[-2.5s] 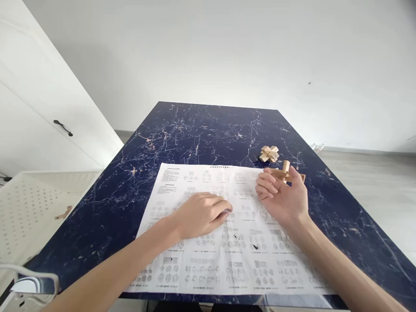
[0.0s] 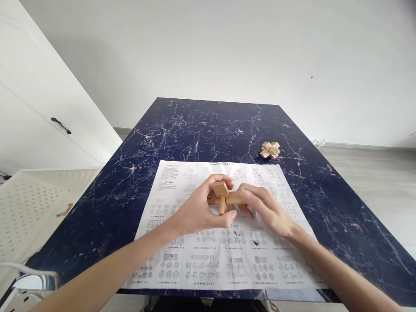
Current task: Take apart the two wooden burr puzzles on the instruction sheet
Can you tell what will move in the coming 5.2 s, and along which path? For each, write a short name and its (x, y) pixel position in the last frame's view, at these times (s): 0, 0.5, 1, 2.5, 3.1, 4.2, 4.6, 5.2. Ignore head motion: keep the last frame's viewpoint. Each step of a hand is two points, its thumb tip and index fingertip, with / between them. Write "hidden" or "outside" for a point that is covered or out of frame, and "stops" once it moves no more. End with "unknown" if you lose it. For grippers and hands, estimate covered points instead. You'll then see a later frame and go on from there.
wooden burr puzzle of flat slotted slats: (223, 198) (220, 187) (224, 189) (220, 200) (221, 197) (219, 188) (221, 194) (226, 192)
left hand: (234, 216)/(234, 186) (228, 194)/(228, 178) (231, 200)/(233, 178) (229, 228)/(232, 184) (231, 230)/(232, 183) (232, 217)/(230, 172) (235, 224)/(229, 168) (240, 232)/(234, 174)
right hand: (241, 191)/(246, 212) (226, 209)/(239, 217) (227, 210)/(242, 223) (229, 199)/(230, 207) (233, 194)/(233, 204) (240, 182)/(241, 184) (234, 195)/(231, 192) (238, 185)/(240, 187)

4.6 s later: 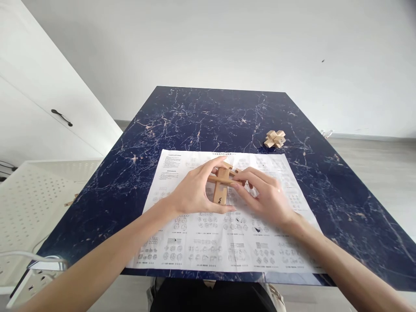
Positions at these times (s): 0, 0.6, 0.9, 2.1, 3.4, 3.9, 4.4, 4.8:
wooden burr puzzle of flat slotted slats: (222, 182) (226, 180) (229, 182) (231, 169) (200, 171) (162, 164) (166, 163) (166, 163)
left hand: (235, 212)/(231, 157) (241, 220)/(236, 162) (236, 207)/(242, 164) (223, 176)/(222, 190) (214, 172)/(209, 166) (186, 157)/(185, 156) (206, 167)/(204, 161) (207, 169)/(205, 166)
right hand: (236, 184)/(233, 181) (240, 174)/(242, 176) (242, 173)/(241, 176) (251, 161)/(253, 168) (234, 184)/(223, 181) (240, 176)/(236, 177) (269, 158)/(268, 148) (272, 155)/(266, 143)

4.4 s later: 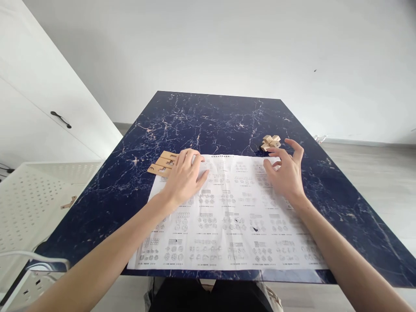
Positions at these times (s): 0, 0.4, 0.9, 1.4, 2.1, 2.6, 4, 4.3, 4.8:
wooden burr puzzle of pale square blocks: (271, 143) (270, 147) (224, 166) (226, 180) (224, 180) (227, 177) (231, 195) (233, 189) (237, 181)
left hand: (206, 170)/(204, 164) (207, 171)/(205, 168) (229, 189)/(218, 155) (234, 202)/(229, 175) (232, 200)/(226, 178) (231, 194)/(236, 177) (228, 216)/(237, 187) (242, 212)/(236, 182) (241, 201)/(237, 178)
right hand: (266, 161)/(265, 152) (268, 158)/(263, 147) (240, 182)/(229, 171) (234, 186)/(231, 180) (234, 187)/(229, 185) (236, 189)/(234, 182) (235, 198)/(239, 203) (237, 187)/(251, 199) (243, 178)/(256, 196)

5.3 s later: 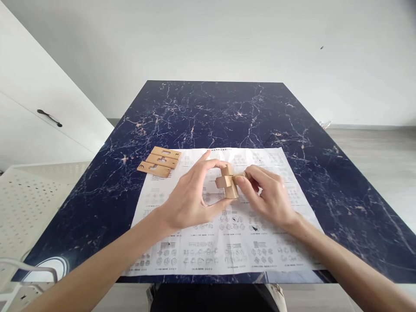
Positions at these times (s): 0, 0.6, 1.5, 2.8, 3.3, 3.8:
wooden burr puzzle of pale square blocks: (228, 182) (227, 183) (230, 183) (233, 198) (232, 201) (232, 203)
left hand: (235, 199)/(230, 168) (233, 197)/(234, 178) (238, 207)/(227, 165) (239, 231)/(245, 180) (239, 238)/(243, 186) (238, 240)/(244, 188)
right hand: (239, 177)/(252, 194) (237, 174)/(253, 192) (235, 178)/(237, 199) (238, 198)/(232, 208) (239, 205)/(237, 217) (238, 210)/(238, 222)

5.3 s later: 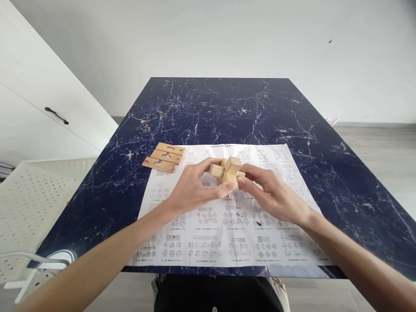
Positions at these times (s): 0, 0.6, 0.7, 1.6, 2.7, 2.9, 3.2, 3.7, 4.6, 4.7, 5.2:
wooden burr puzzle of pale square blocks: (227, 172) (221, 163) (217, 160) (220, 165) (219, 159) (220, 164) (223, 164) (222, 168) (220, 166) (219, 166) (218, 170)
left hand: (239, 187)/(232, 168) (216, 147)/(234, 168) (213, 143)/(231, 164) (216, 147)/(233, 170) (204, 145)/(211, 165) (212, 151)/(209, 172) (218, 157)/(207, 178) (220, 179)/(220, 185) (212, 183)/(213, 156) (214, 184)/(213, 154) (228, 189)/(226, 159)
right hand: (233, 180)/(232, 187) (228, 164)/(231, 167) (225, 162)/(225, 161) (214, 177)/(221, 151) (219, 175)/(225, 151) (217, 176)/(218, 159) (220, 172)/(227, 181) (220, 177)/(218, 175) (233, 159)/(230, 152) (232, 158)/(228, 150) (231, 159)/(220, 147)

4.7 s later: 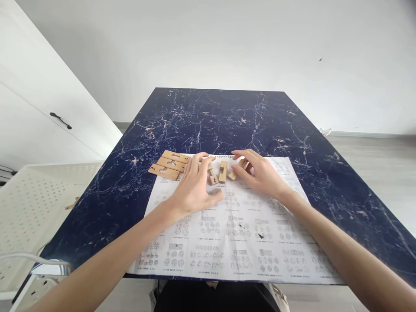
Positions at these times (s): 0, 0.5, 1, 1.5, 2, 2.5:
wooden burr puzzle of flat slotted slats: (170, 166) (170, 166) (170, 166) (161, 165) stops
wooden burr puzzle of pale square blocks: (223, 172) (222, 176) (208, 179) (175, 178) (176, 181) (176, 181)
left hand: (217, 190)/(217, 161) (231, 195)/(229, 166) (215, 181)/(210, 175) (190, 177)/(208, 171) (222, 194)/(226, 201) (218, 196)/(218, 207)
right hand: (234, 165)/(230, 157) (234, 167)/(223, 154) (230, 164)/(224, 160) (231, 163)/(225, 163) (233, 177)/(229, 184) (232, 181)/(229, 188)

